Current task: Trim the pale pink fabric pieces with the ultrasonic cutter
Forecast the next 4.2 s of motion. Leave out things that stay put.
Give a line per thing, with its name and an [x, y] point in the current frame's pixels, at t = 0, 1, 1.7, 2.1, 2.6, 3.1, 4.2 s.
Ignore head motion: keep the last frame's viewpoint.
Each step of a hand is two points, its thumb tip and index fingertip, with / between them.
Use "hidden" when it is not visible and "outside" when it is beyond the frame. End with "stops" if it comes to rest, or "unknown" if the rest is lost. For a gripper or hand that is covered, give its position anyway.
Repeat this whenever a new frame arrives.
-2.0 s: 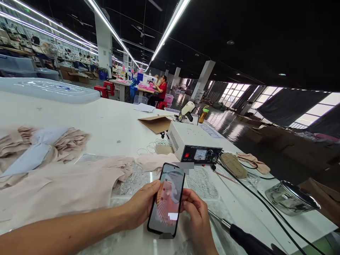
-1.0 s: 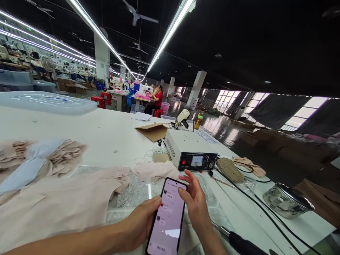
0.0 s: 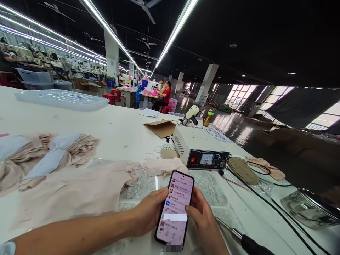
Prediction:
black smartphone: [175, 210] [174, 208] [174, 207] [173, 207] [173, 207] [173, 207] [173, 200]
left hand: [174, 188]/[182, 191] [171, 186]/[178, 191] [171, 186]/[179, 190] [171, 186]/[177, 191] [171, 186]/[179, 190] [171, 186]/[180, 191] [169, 180]/[178, 184]
right hand: [186, 203]/[185, 184] [181, 200]/[178, 192] [178, 209]/[178, 189] [179, 208]/[178, 191] [178, 213]/[178, 190] [181, 206]/[178, 192] [170, 229]/[171, 211]

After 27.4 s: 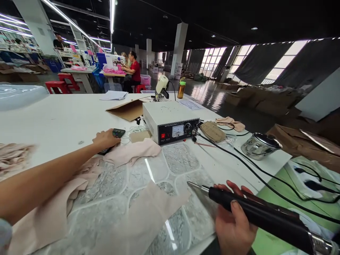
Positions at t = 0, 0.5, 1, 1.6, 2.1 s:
black ultrasonic cutter with metal tip: [258, 215] [270, 217] [279, 218] [264, 210] [263, 208]
left hand: [119, 138]/[114, 133] [153, 184]/[165, 177] [176, 212]/[192, 202] [176, 213]/[188, 207] [175, 213]/[185, 208]
right hand: [234, 196]/[243, 188] [249, 198]/[248, 187] [261, 206]/[254, 194] [254, 202]/[249, 192] [252, 202]/[247, 193]

